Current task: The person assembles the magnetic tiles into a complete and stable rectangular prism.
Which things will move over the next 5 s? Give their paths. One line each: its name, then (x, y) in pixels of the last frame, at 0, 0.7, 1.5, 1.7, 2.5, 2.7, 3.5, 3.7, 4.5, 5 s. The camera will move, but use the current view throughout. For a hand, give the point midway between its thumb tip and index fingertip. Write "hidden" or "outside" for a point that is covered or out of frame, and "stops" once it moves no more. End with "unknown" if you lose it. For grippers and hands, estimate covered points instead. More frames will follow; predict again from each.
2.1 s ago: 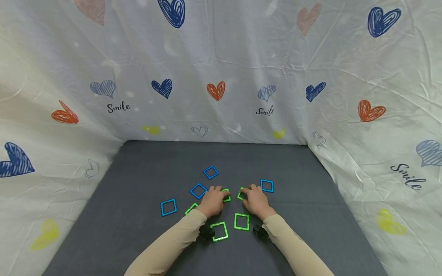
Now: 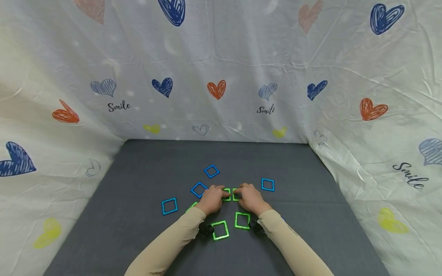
blue square magnetic tile: (200, 190) (200, 190) (200, 190) (200, 190) (200, 190) (200, 190) (201, 190) (202, 190) (203, 188) (208, 187)
left hand: (224, 196) (224, 196) (224, 196) (224, 197) (205, 190) (202, 190) (204, 190) (204, 190) (203, 190) (208, 188)

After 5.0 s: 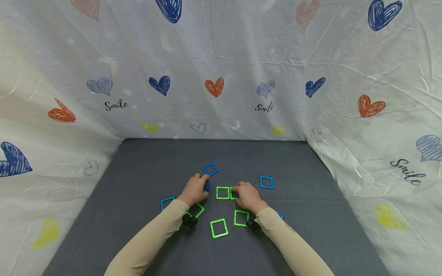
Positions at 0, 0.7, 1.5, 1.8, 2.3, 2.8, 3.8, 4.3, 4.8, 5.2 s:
blue square magnetic tile: (207, 186) (213, 185) (215, 188) stops
left hand: (206, 187) (214, 187) (217, 191) stops
right hand: (234, 195) (233, 195) (234, 195) (234, 195) (233, 195) (233, 195) (233, 195) (236, 189) (258, 179) (261, 183)

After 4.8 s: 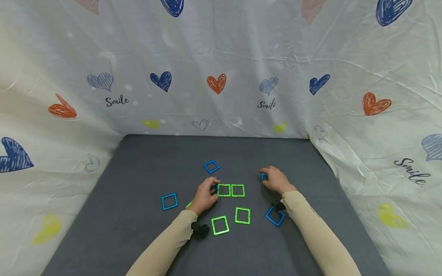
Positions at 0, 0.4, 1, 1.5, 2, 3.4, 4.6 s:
blue square magnetic tile: (267, 179) (267, 180) (266, 179) (265, 180) (265, 177) (250, 171) (225, 175)
right hand: (260, 177) (263, 181) (264, 180) (263, 180) (263, 176) (248, 166) (223, 169)

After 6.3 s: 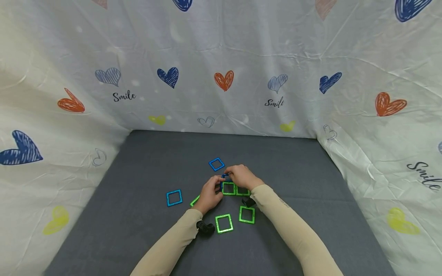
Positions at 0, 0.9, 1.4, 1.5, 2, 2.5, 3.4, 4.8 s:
blue square magnetic tile with orange back: (280, 216) (280, 216) (280, 216) (280, 216) (280, 216) (280, 216) (279, 217) (283, 207)
right hand: (225, 174) (225, 174) (243, 172) (250, 173) (281, 193) (282, 214) (277, 222) (283, 208)

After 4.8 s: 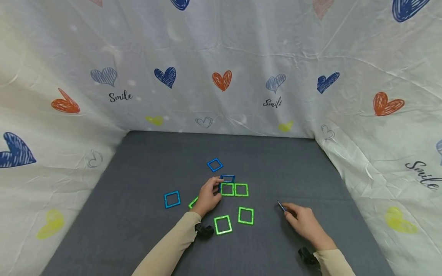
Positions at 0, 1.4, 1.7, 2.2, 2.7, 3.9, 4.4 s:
blue square magnetic tile with orange back: (282, 208) (282, 197) (277, 191) (263, 184) (253, 179) (246, 179) (242, 179)
right hand: (282, 209) (283, 195) (277, 189) (263, 181) (252, 177) (245, 177) (243, 177)

